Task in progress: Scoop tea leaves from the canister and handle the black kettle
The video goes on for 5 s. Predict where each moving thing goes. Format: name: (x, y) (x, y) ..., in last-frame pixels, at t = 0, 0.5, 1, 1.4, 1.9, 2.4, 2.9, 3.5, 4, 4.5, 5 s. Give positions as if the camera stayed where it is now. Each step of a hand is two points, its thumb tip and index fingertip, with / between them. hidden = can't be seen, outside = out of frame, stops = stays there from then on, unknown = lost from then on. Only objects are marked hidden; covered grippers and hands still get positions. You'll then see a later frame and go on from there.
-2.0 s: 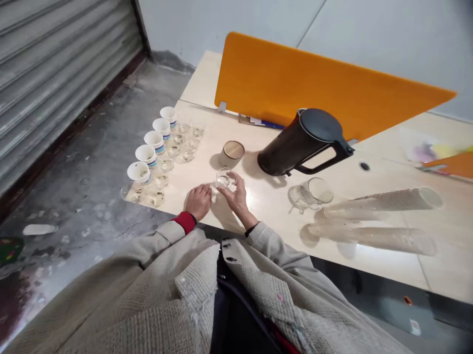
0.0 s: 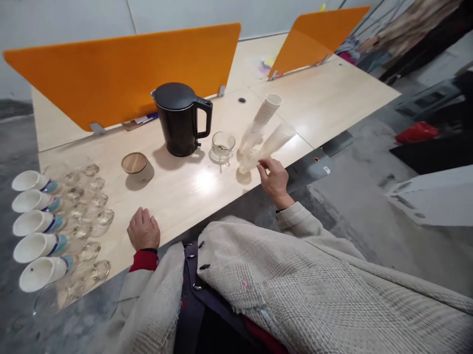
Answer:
clear plastic cup: (255, 157) (252, 153) (253, 155) (205, 171) (153, 207) (150, 202) stops
round tea canister: (138, 171) (138, 171) (138, 171) (138, 171) (138, 171) (138, 171) (138, 173) (160, 170) (185, 203) (169, 223) (165, 228)
round wooden lid: (135, 162) (135, 162) (135, 162) (135, 162) (135, 162) (135, 162) (135, 168) (157, 166) (183, 200) (167, 220) (161, 227)
left hand: (151, 217)/(147, 209) (151, 215)/(148, 207) (151, 216)/(148, 207) (151, 220)/(148, 212) (150, 222)/(147, 213) (150, 222)/(147, 213) (150, 222)/(148, 214) (150, 222)/(148, 214) (151, 222)/(148, 213) (158, 230)/(151, 216) (177, 229)/(157, 214)
right hand: (258, 165)/(255, 163) (250, 162)/(247, 164) (260, 156)/(256, 158) (209, 176)/(207, 179) (157, 204)/(158, 207) (154, 206)/(149, 200) (135, 175)/(136, 154) (157, 175)/(156, 157) (183, 210)/(179, 188) (168, 234)/(161, 207) (160, 240)/(157, 210)

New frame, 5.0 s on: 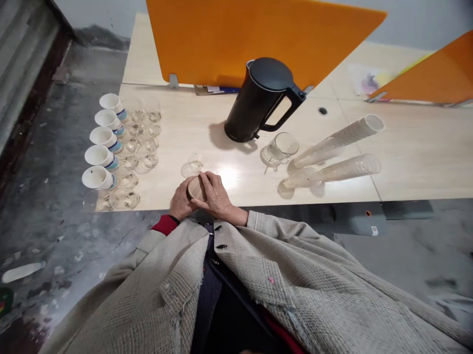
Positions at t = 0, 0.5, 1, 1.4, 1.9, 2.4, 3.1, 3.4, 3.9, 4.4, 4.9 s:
round wooden lid: (197, 188) (231, 174) (235, 177) stops
long golden spoon: hidden hidden hidden (280, 153) (267, 157) (208, 189) (206, 187) (209, 185) (220, 174) (210, 159) (212, 161)
right hand: (189, 199)/(197, 172) (222, 180)/(235, 160) (266, 165)/(279, 158) (286, 147)/(282, 149) (301, 160)/(290, 162) (214, 193)/(208, 195) (211, 188)/(207, 192) (219, 188)/(214, 192) (245, 179)/(238, 182) (226, 171)/(214, 170) (228, 179)/(217, 177)

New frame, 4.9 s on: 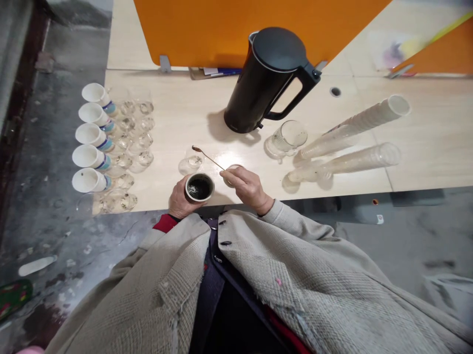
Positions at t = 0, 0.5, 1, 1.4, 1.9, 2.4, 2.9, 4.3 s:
round tea canister: (199, 190) (198, 189) (196, 188) (196, 189) (198, 188) (198, 190) (197, 192) (191, 127)
round wooden lid: (234, 173) (234, 173) (234, 173) (234, 173) (234, 175) (204, 190) (197, 189) (189, 121)
long golden spoon: (210, 159) (304, 136) (295, 141) (293, 144) hidden hidden hidden hidden
left hand: (207, 201)/(191, 176) (205, 200)/(190, 175) (204, 198)/(189, 174) (205, 199)/(190, 174) (206, 200)/(189, 175) (208, 201)/(194, 176) (207, 202)/(192, 176) (203, 201)/(202, 182)
right hand: (228, 179)/(216, 177) (320, 155)/(312, 150) (308, 139)/(301, 141) (302, 141)/(306, 137) (227, 185)/(231, 165) (199, 210)/(197, 175) (189, 209)/(190, 177) (184, 134)/(185, 107)

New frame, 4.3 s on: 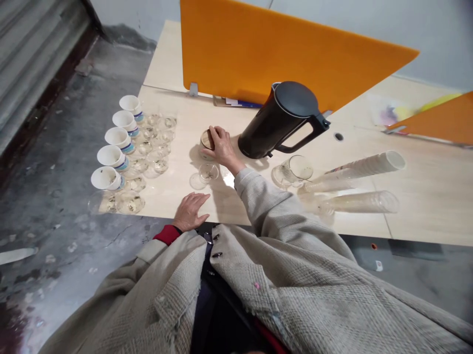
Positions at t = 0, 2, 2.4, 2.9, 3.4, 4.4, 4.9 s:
black electric kettle: (277, 120) (280, 119) (279, 139) (277, 171) (275, 202) (253, 211) (254, 210)
left hand: (208, 215)/(210, 196) (195, 196)/(195, 183) (197, 196)/(195, 183) (202, 196)/(192, 178) (238, 229)/(239, 191) (237, 224)/(238, 211) (238, 222)/(239, 207)
right hand: (201, 149)/(208, 126) (307, 121)/(289, 126) (300, 145)/(296, 159) (295, 190)/(296, 203) (304, 221)/(318, 231) (269, 206)/(290, 212) (272, 205)/(294, 213)

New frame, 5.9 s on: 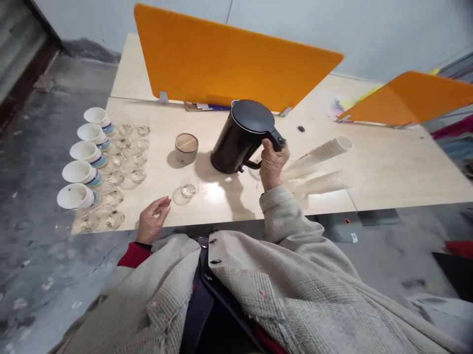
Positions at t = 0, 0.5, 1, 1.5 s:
black electric kettle: (242, 136) (243, 120) stops
left hand: (170, 206)/(168, 198) (161, 201)/(159, 194) (173, 195)/(173, 184) (183, 197)/(182, 183)
right hand: (265, 135)/(268, 140) (266, 116)/(271, 118) (223, 183)/(230, 169) (194, 201)/(196, 187)

